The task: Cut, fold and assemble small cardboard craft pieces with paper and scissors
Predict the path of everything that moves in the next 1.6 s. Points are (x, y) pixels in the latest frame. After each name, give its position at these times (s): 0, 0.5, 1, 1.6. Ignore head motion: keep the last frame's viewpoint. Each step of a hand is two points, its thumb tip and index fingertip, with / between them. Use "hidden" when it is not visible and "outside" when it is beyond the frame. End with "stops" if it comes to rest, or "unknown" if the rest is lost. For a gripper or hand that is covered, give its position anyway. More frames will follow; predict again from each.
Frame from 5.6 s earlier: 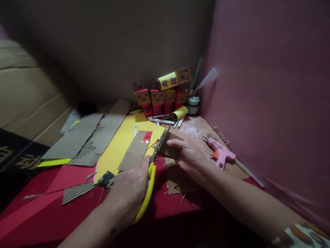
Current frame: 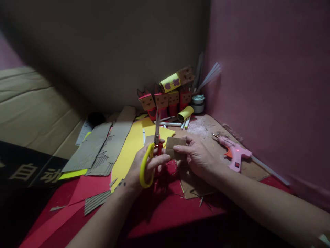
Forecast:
yellow-handled scissors: (155, 145) (150, 156) (154, 162) (157, 168)
small brown cardboard square: (176, 147) (181, 142) (184, 139) (184, 142)
left hand: (170, 154)/(165, 145) (157, 150)/(159, 152) unknown
right hand: (174, 150)/(177, 141) (177, 143)/(175, 135) stops

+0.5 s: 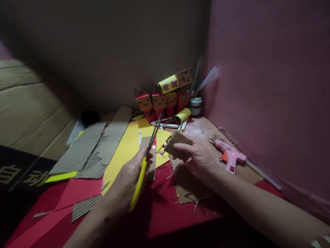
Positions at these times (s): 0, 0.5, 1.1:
yellow-handled scissors: (145, 158) (149, 165) (152, 171)

